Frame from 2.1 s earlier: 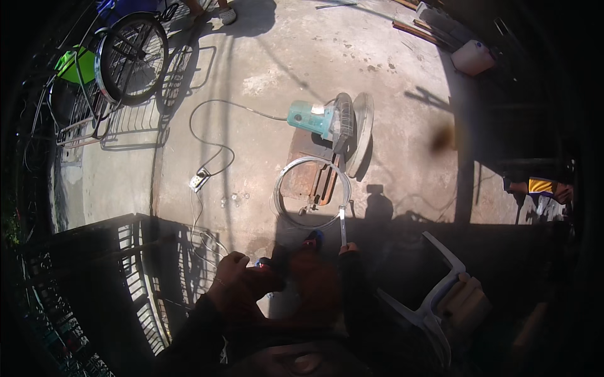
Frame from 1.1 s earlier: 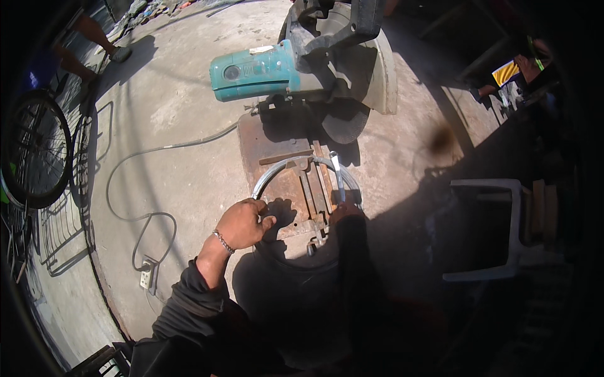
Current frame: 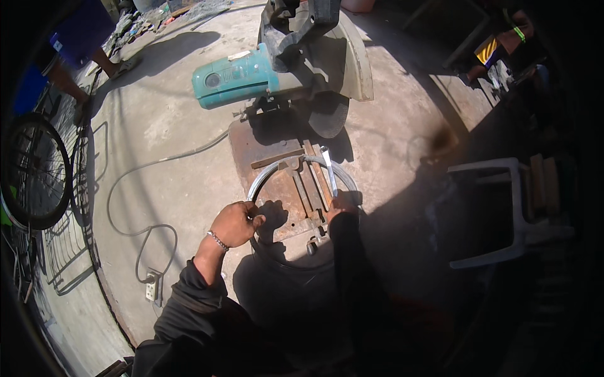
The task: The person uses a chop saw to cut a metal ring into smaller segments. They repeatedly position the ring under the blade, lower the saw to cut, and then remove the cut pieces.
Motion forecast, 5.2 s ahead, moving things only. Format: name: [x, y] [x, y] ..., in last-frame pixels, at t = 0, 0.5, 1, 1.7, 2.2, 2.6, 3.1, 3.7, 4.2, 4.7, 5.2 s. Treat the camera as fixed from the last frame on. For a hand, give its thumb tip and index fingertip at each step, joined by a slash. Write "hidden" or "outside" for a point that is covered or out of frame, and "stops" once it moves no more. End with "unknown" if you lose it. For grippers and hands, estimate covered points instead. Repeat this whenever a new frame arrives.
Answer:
silver wrench: [330, 174] [339, 173] [320, 174] [324, 177] [331, 171] [365, 157] [338, 166] [333, 171] [330, 170] [333, 165] [328, 170]
left hand: [264, 218]/[257, 216] [261, 215]/[255, 213] [264, 214]/[256, 210] [269, 212]/[260, 206] [266, 211]/[260, 205] [300, 168]/[284, 148] [308, 160]/[291, 151] [302, 166]/[289, 145] [249, 199]/[244, 208] [251, 197]/[243, 214] [253, 197]/[245, 214]
right hand: [330, 201]/[336, 201] [332, 198]/[336, 196] [329, 196]/[333, 190] [332, 199]/[337, 194] [333, 198]/[338, 193] [379, 180]/[384, 175] [363, 186]/[363, 183] [345, 195]/[345, 183] [333, 204]/[338, 183] [338, 195]/[341, 176] [339, 200]/[343, 180]

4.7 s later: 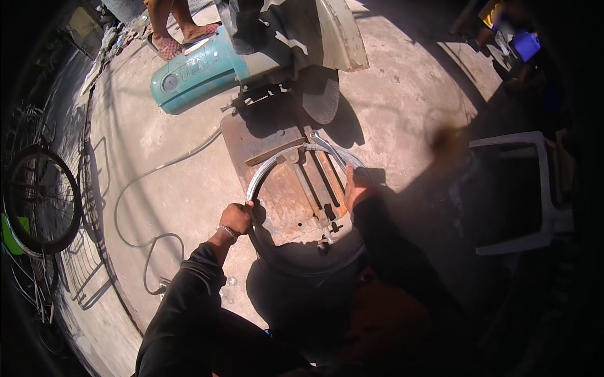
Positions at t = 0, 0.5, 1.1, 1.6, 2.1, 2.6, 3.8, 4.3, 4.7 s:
silver wrench: [335, 156] [330, 162] [316, 173] [337, 154] [339, 156] [326, 171] [314, 171] stops
left hand: [249, 203]/[244, 221] [251, 203]/[246, 221] [252, 203]/[246, 220] [254, 201]/[247, 219] [253, 203]/[246, 220] [253, 204]/[247, 220] [238, 195]/[234, 202] [236, 195]/[232, 202] [225, 196]/[223, 205]
right hand: [345, 189]/[346, 166] [346, 195]/[348, 171] [338, 200]/[342, 181] [360, 178]/[361, 162] [354, 183]/[356, 167] [345, 199]/[346, 183] [308, 187]/[311, 183] [316, 176]/[313, 177] [310, 176]/[305, 182]

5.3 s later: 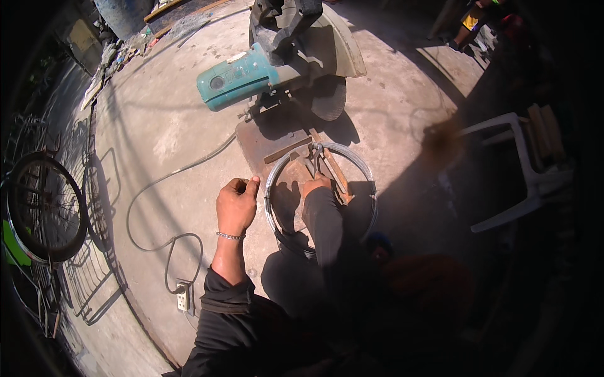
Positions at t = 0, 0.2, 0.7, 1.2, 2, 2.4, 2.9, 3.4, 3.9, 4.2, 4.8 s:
silver wrench: [316, 162] [328, 160] [310, 166] [315, 161] [324, 161] [311, 161] [324, 161] [315, 156] [325, 144] [324, 143] [340, 148]
left hand: [254, 179]/[250, 188] [254, 178]/[250, 188] [258, 176]/[254, 187] [264, 172]/[259, 183] [262, 173]/[259, 184] [263, 173]/[260, 184] [265, 172]/[261, 183] [299, 156]/[275, 149] [317, 151]/[290, 144] [310, 153]/[290, 144] [270, 160]/[257, 160]
right hand: [313, 178]/[315, 171] [314, 180]/[313, 172] [313, 179]/[313, 181] [307, 178]/[309, 175] [310, 178]/[312, 174] [310, 178]/[317, 170] [314, 175]/[314, 168] [298, 185]/[305, 170] [287, 194]/[296, 180] [283, 195]/[292, 183] [309, 181]/[318, 173]

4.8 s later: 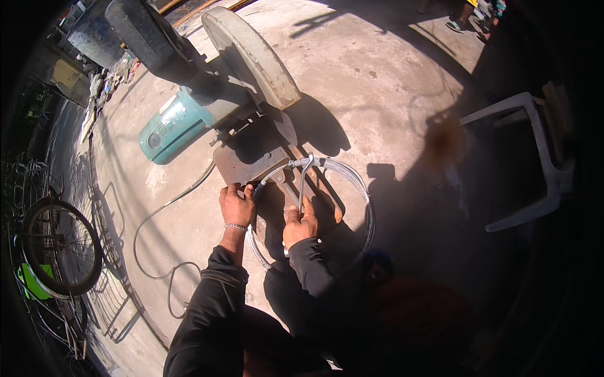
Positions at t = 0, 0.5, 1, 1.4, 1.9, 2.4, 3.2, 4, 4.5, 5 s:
silver wrench: [303, 184] [398, 196] [396, 209] stops
coiled metal ring: [311, 219] [308, 221] [306, 222] [307, 222] [308, 221] [310, 220] [306, 224] [286, 245] stops
teal chop saw: [217, 106] [217, 106] [217, 106] [217, 106] [217, 106] [217, 106] [217, 106] [229, 137] [258, 148] [259, 139]
left hand: [249, 188]/[237, 188] [254, 227]/[249, 231] [254, 226]/[249, 230] [254, 227]/[250, 230] [255, 225]/[248, 226] [273, 188]/[257, 169] [266, 189]/[247, 180] [202, 204]/[211, 211] [191, 191]/[207, 191] [180, 210]/[189, 214]
right hand: [291, 207]/[302, 195] [390, 207]/[395, 208] [329, 239]/[329, 245] [333, 232]/[325, 244] [326, 237]/[330, 239] [322, 257]/[328, 238] [345, 216]/[361, 200] [256, 131]/[264, 89] [325, 232]/[334, 206] [279, 185]/[306, 174]

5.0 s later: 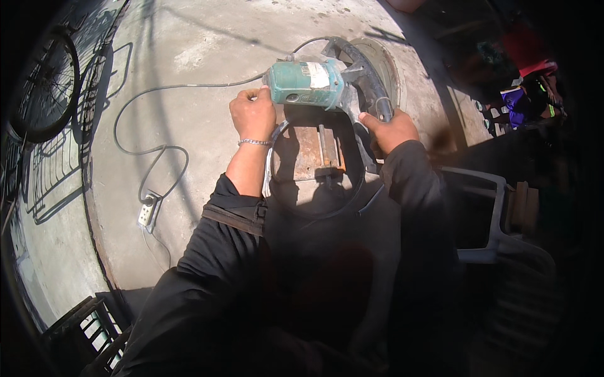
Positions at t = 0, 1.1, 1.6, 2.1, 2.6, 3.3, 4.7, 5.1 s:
teal chop saw: [340, 87] [333, 88] [317, 89] [319, 87] [314, 89] [320, 91] [314, 86] [315, 87]
left hand: [263, 88]/[257, 97] [218, 112]/[205, 117] [312, 212]/[307, 191] [321, 290]/[332, 279] [286, 235]/[297, 220] [287, 218]/[288, 213] [404, 88]/outside [300, 229]/[303, 209]
right hand: [366, 120]/[378, 126] [353, 92]/[357, 102] [342, 87]/[348, 97] [341, 89]/[347, 94] [341, 86]/[346, 92] [348, 88]/[356, 99] [346, 85]/[351, 91] [342, 83]/[348, 96]

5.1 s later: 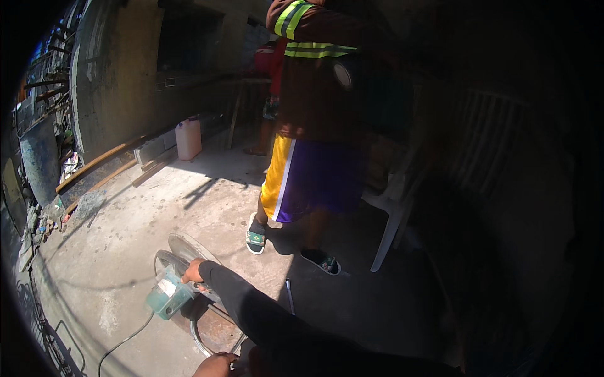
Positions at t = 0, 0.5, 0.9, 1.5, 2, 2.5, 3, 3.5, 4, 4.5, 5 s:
left hand: [245, 371]/[237, 360] [272, 371]/[273, 364] [267, 366]/[265, 360] [262, 370]/[260, 365] [281, 372]/[283, 369] [277, 362]/[276, 359] outside outside [200, 351]/[202, 360] [215, 353]/[216, 359] [215, 354]/[217, 360]
right hand: [181, 281]/[194, 281] [189, 280]/[206, 281] [192, 281]/[208, 282] [193, 282]/[207, 286] [197, 281]/[210, 284] [187, 276]/[203, 280] [184, 273]/[199, 275] [187, 272]/[203, 279] stops

